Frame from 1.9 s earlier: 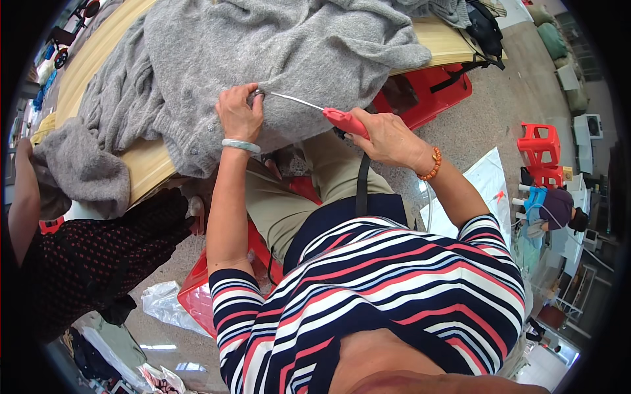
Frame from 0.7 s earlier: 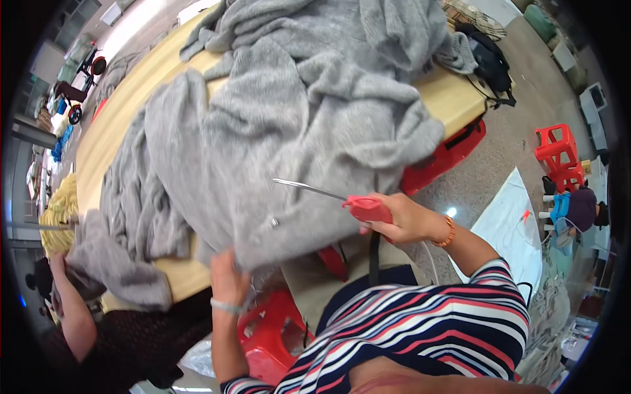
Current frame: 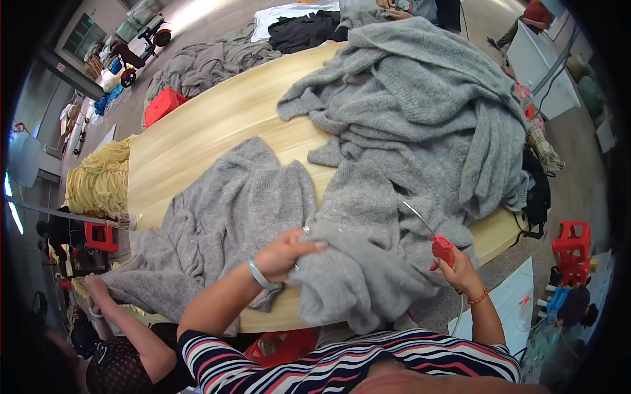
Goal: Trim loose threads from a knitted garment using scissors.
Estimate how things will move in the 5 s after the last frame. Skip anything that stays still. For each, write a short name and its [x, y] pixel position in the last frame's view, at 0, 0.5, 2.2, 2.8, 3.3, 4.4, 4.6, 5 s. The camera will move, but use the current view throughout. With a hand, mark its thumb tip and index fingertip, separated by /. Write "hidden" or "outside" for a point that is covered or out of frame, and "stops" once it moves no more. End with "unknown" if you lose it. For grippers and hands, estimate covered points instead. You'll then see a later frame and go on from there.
red air blow gun with metal nozzle: [442, 250] [453, 247] [507, 248] [498, 237] [485, 241] [493, 249] [507, 251] [518, 249]
grey knitted cardigan: [365, 251] [166, 6] hidden hidden hidden hidden hidden hidden
grey knitted cardigan: [424, 84] [424, 84] [406, 109] [398, 109] [393, 108] [388, 131] [394, 137] [388, 150]
left hand: [323, 245]/[334, 239] outside [461, 181]/[463, 166] [457, 154]/[457, 159] [459, 144]/[463, 148] [411, 243]/[411, 241] [444, 235]/[445, 227] [500, 103]/[483, 94]
right hand: [439, 260]/[438, 243] [450, 259]/[453, 243] [505, 251]/[507, 244] [496, 250]/[499, 243] [486, 254]/[489, 249] [491, 259]/[493, 251] [502, 256]/[503, 250] [514, 252]/[516, 246]

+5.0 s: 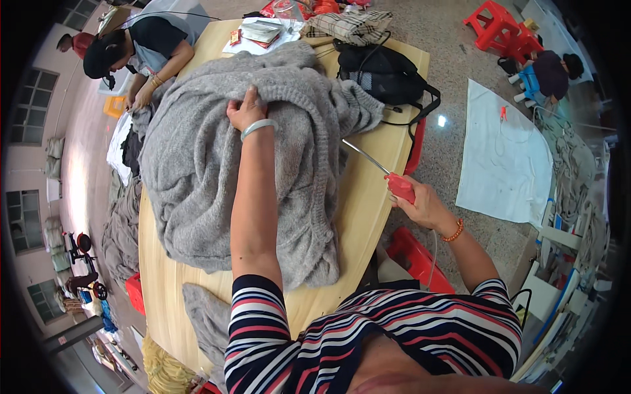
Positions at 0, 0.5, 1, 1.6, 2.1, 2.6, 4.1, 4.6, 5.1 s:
red air blow gun with metal nozzle: [399, 187] [338, 161] [332, 166] [311, 166] [367, 152] [390, 172] [288, 226] [317, 205] [339, 174]
grey knitted cardigan: [266, 163] [249, 158] [239, 158] [239, 153] [243, 168] [250, 192] [194, 324] [207, 321] [207, 321]
grey knitted cardigan: hidden hidden hidden hidden hidden hidden [196, 147] [196, 147] [208, 127]
left hand: [245, 86]/[231, 97] [260, 135]/[258, 136] [249, 159]/[240, 157] [220, 137]/[220, 141] [312, 145]/[313, 119] [313, 234]/[309, 224] [148, 383]/[143, 373] [216, 259]/[198, 247] [195, 180]/[199, 166]
right hand: [394, 200]/[395, 184] [345, 177]/[345, 156] [337, 181]/[332, 162] [318, 182]/[318, 162] [359, 168]/[354, 149] [381, 185]/[379, 173] [286, 239]/[278, 220] [316, 219]/[311, 204] [336, 189]/[324, 160]

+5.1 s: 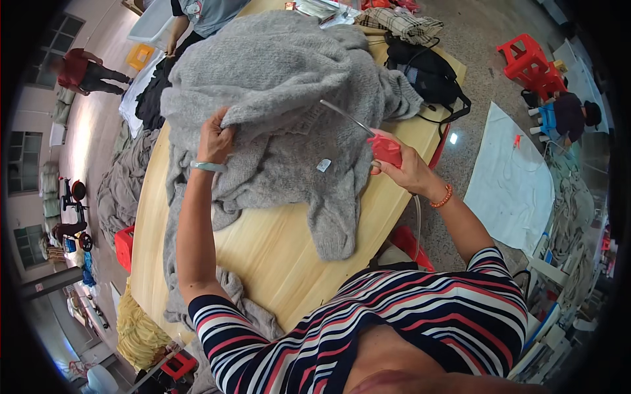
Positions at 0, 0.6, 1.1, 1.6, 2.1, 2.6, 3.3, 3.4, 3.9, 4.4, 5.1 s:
red air blow gun with metal nozzle: [385, 149] [369, 132] [367, 188] [362, 230] [366, 241] [375, 237] [373, 229] [370, 244] [374, 247] [380, 221] [383, 231]
grey knitted cardigan: [261, 79] [294, 183] [283, 168] [284, 148] [289, 150] [285, 169] [296, 162] [293, 163] [290, 165] [292, 165] [274, 155]
left hand: [234, 127]/[242, 114] [245, 217]/[254, 204] [302, 203]/[286, 187] [316, 212]/[310, 199] [313, 214]/[310, 203] [312, 223]/[310, 217] [327, 197]/[323, 179] [322, 198]/[320, 180] [303, 197]/[300, 189] [316, 169]/[314, 164] [280, 282]/[279, 282]
right hand: [380, 162]/[372, 134] [362, 148]/[353, 133] [369, 200]/[363, 179] [367, 243]/[366, 227] [370, 253]/[371, 238] [378, 248]/[381, 234] [380, 241]/[385, 226] [378, 251]/[380, 238] [381, 258]/[380, 243] [382, 235]/[386, 216] [383, 243]/[383, 224]

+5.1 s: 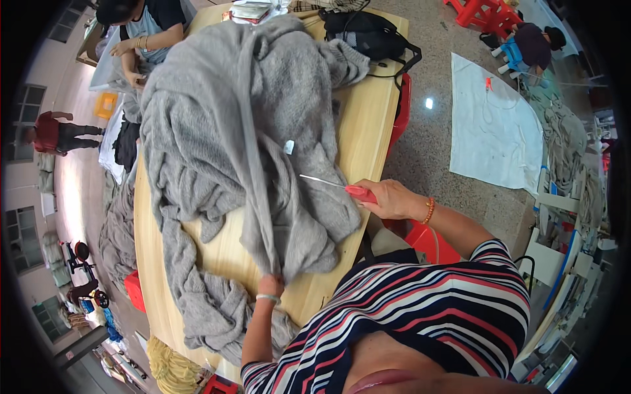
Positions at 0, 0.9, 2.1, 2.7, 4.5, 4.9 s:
red air blow gun with metal nozzle: [360, 194] [330, 88] [314, 68] [331, 87] [298, 175] [323, 141]
grey knitted cardigan: [242, 158] [213, 105] [212, 99] [214, 117] [251, 291] [254, 293]
left hand: [282, 280]/[282, 281] [258, 79]/[256, 72] [254, 68]/[249, 64] [260, 101]/[245, 83] [198, 355]/[196, 356] [203, 188]/[191, 178]
right hand: [364, 207]/[357, 188] [336, 103]/[334, 86] [316, 80]/[314, 67] [333, 99]/[326, 84] [300, 192]/[288, 176] [326, 154]/[318, 135]

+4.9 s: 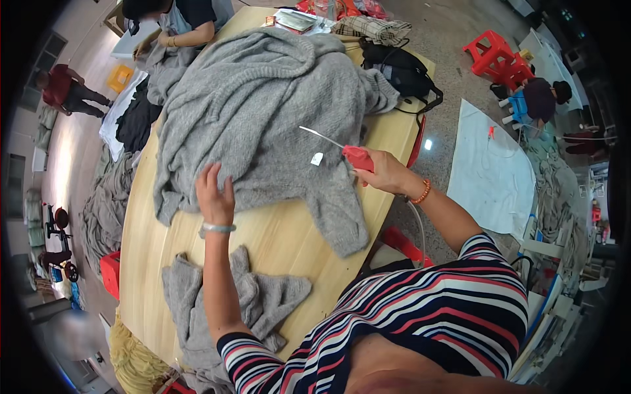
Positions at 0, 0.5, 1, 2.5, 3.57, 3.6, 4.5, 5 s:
red air blow gun with metal nozzle: [357, 159] [375, 136] [370, 158] [337, 176] [370, 150] [368, 150] [331, 154] [303, 145]
grey knitted cardigan: [222, 108] [230, 101] [258, 87] [233, 134] [247, 155] [245, 156] [234, 169] [243, 162]
left hand: [223, 179]/[214, 165] [194, 128]/[196, 116] [261, 126]/[268, 119] [225, 123]/[242, 112] [283, 156]/[262, 144] [268, 138]/[246, 129] [219, 146]/[212, 149] [231, 122]/[223, 121]
right hand: [358, 171]/[352, 152] [375, 149]/[375, 136] [373, 175]/[372, 159] [345, 184]/[337, 167] [367, 161]/[363, 145] [366, 161]/[361, 145] [334, 165]/[326, 149] [309, 159]/[305, 141]

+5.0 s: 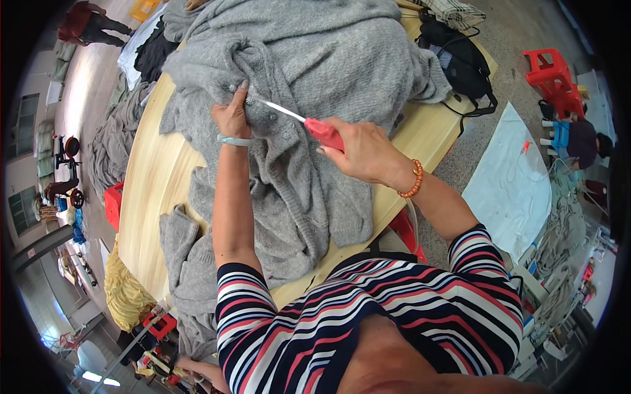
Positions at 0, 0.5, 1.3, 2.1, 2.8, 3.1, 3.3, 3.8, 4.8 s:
red air blow gun with metal nozzle: [323, 133] [346, 175] [365, 239] [342, 221] [362, 195] [409, 179] [425, 166] [431, 142] [407, 101]
grey knitted cardigan: [251, 133] [251, 159] [266, 206] outside [187, 247] stops
grey knitted cardigan: hidden hidden hidden [287, 41] [287, 41] [287, 41] [287, 33] [283, 90] [308, 101]
left hand: [244, 84]/[236, 80] [267, 133]/[263, 126] [323, 242]/[319, 237] [147, 324]/[134, 336] [165, 227]/[154, 223] [269, 69]/[266, 47] [271, 33]/[274, 24] [309, 209]/[311, 201] [259, 86]/[262, 57]
right hand: [327, 153]/[327, 128] [351, 190]/[348, 168] [368, 252]/[366, 234] [339, 233]/[338, 213] [356, 211]/[362, 192] [400, 187]/[405, 172] [419, 175]/[421, 160] [426, 150]/[425, 134] [398, 114]/[396, 105]

